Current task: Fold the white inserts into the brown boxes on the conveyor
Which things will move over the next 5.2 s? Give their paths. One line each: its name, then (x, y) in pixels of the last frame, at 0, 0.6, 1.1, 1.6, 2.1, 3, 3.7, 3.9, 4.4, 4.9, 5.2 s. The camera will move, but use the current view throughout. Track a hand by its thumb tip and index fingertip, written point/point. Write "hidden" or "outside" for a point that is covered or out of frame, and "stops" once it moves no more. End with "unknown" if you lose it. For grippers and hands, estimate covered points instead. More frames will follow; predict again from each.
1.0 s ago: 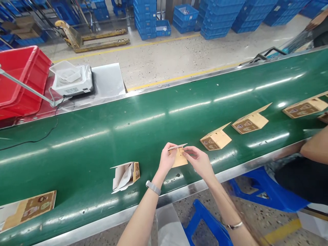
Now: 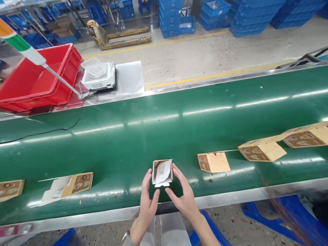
brown box with white insert: (162, 172) (175, 167) (183, 165) (193, 163) (189, 172) (189, 172) hidden hidden hidden hidden hidden
brown box with white insert: (69, 186) (69, 186) (69, 186) (69, 186) (69, 186) (132, 179) (195, 170) stops
brown box with white insert: (10, 189) (10, 189) (10, 189) (10, 189) (10, 189) (10, 189) (10, 189) outside (55, 193) (68, 186) (75, 181)
left hand: (155, 190)/(150, 177) (173, 166)/(166, 157) (183, 159)/(178, 157) (194, 158)/(189, 152) (105, 206)/(96, 198) (137, 177)/(134, 169) (64, 203)/(56, 197) (84, 192)/(78, 184) (101, 191)/(99, 181) (109, 186)/(108, 180) (117, 187)/(113, 175)
right hand: (169, 187)/(173, 169) (179, 165)/(186, 158) (186, 159)/(189, 156) (195, 159)/(201, 152) (134, 198)/(135, 180) (138, 173)/(145, 164) (87, 197)/(91, 178) (84, 193)/(93, 169) (112, 182)/(110, 172) (117, 181)/(114, 173) (120, 181)/(113, 171)

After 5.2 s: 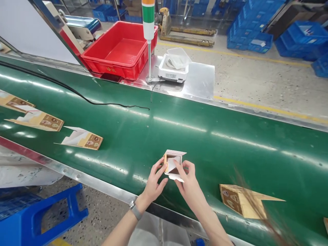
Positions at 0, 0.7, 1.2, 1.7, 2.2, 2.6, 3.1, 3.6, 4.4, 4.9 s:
brown box with white insert: (174, 165) (189, 168) (202, 170) (213, 176) (207, 195) stops
brown box with white insert: (83, 139) (83, 139) (83, 139) (83, 139) (117, 155) (119, 155) (127, 158) (136, 162) (169, 200) (169, 200)
brown box with white insert: (41, 121) (41, 121) (41, 121) (41, 121) (41, 121) (41, 121) (41, 121) (41, 121) (101, 160) (117, 161)
left hand: (166, 178)/(166, 164) (181, 178)/(183, 174) (192, 169)/(190, 161) (202, 172)/(198, 160) (114, 166)/(107, 158) (130, 165)/(133, 160) (142, 156)/(138, 149) (148, 159)/(147, 151) (126, 169)/(123, 158) (137, 161)/(139, 160)
right hand: (174, 175)/(170, 162) (189, 178)/(187, 172) (200, 169)/(201, 164) (214, 175)/(217, 169) (138, 172)/(142, 156) (135, 164)/(135, 155) (147, 155)/(153, 149) (154, 158)/(161, 153) (131, 168)/(140, 154) (147, 158)/(154, 154)

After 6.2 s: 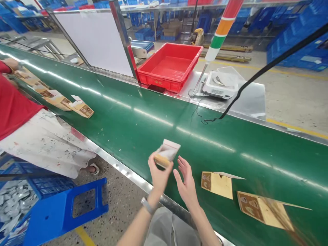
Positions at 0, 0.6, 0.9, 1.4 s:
brown box with white insert: (166, 154) (199, 171) (207, 174) (217, 184)
left hand: (171, 162)/(157, 152) (186, 179)/(189, 176) (192, 173)/(184, 163) (203, 183)/(197, 168)
right hand: (176, 171)/(181, 159) (193, 181)/(191, 177) (201, 175)/(205, 171) (212, 182)/(212, 175)

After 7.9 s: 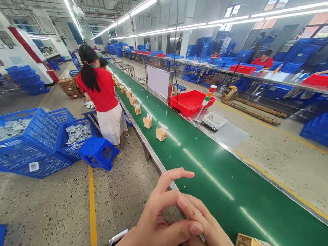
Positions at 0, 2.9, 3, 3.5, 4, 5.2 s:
brown box with white insert: (161, 133) (161, 133) (161, 133) (199, 151) (210, 160) (232, 170)
left hand: (200, 231)/(197, 219) (193, 195)/(190, 192) (174, 168)/(173, 166) (185, 168)/(187, 164) (194, 179)/(197, 181) (219, 191)/(218, 187)
right hand: (181, 222)/(173, 201) (207, 206)/(201, 208) (196, 191)/(192, 190) (187, 172)/(196, 170) (199, 185)/(205, 178) (223, 196)/(224, 198)

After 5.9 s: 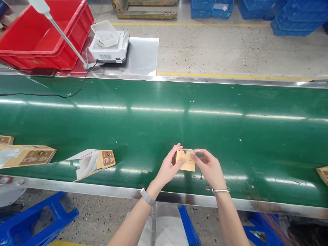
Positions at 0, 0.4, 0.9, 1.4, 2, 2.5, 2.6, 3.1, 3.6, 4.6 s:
brown box with white insert: (185, 160) (187, 159) (190, 160) (190, 160) (194, 159) (202, 161) (203, 160) (206, 158) (210, 156) (292, 159)
left hand: (184, 159)/(183, 148) (185, 158)/(184, 149) (194, 156)/(186, 152) (192, 155)/(186, 151) (196, 155)/(191, 151) (205, 164)/(200, 155) (204, 163)/(200, 154) (206, 152)/(207, 146) (212, 157)/(208, 141) (279, 160)/(274, 143)
right hand: (191, 153)/(192, 153) (192, 151)/(194, 153) (199, 155)/(199, 156) (195, 155)/(196, 154) (200, 153)/(199, 151) (206, 155)/(208, 159) (207, 155)/(211, 158) (214, 159)/(213, 157) (217, 157)/(217, 155) (283, 161)/(280, 157)

